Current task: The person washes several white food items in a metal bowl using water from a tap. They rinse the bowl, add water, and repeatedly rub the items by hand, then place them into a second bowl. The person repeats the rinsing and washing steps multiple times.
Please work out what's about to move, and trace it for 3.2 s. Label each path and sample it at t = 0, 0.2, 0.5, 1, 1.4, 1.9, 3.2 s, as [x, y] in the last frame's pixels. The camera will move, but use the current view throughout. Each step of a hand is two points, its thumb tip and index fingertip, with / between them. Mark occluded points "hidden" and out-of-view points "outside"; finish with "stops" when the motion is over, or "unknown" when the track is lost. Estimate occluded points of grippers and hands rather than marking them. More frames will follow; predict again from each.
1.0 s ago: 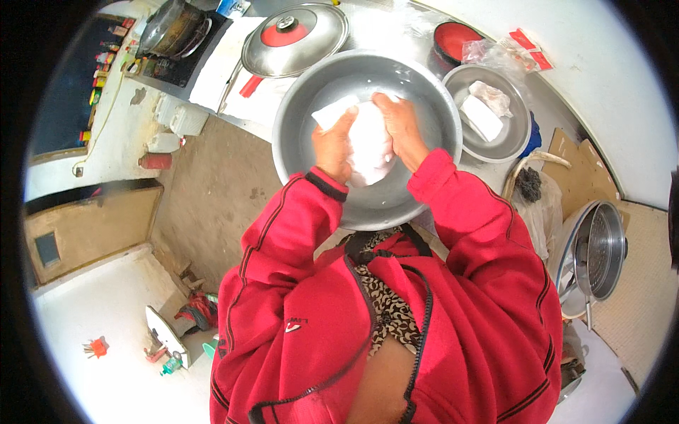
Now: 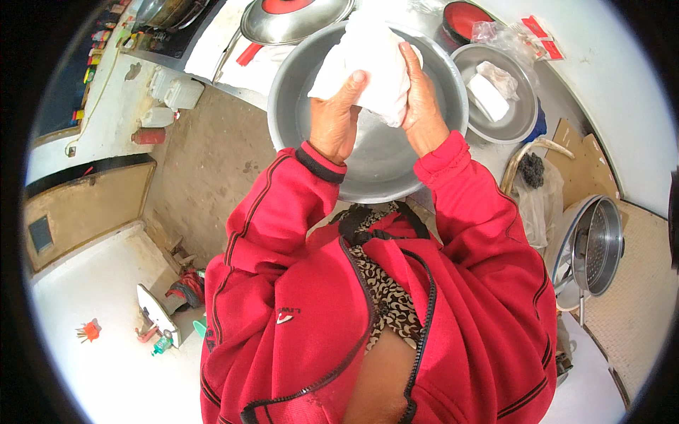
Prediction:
large white slab of pork fat: [367, 72] [362, 73] [362, 76] [364, 91] [352, 81] [365, 95] [375, 82]
left hand: [360, 73]/[356, 55] [354, 77]/[351, 59] [349, 80]/[345, 63] [333, 77]/[349, 71] [336, 75]/[343, 68] [372, 99]/[360, 81] [322, 85]/[364, 86]
right hand: [408, 45]/[380, 52] [405, 49]/[380, 60] [396, 54]/[376, 67] [386, 49]/[368, 65] [407, 57]/[382, 64] [394, 68]/[385, 70] [358, 96]/[367, 76]

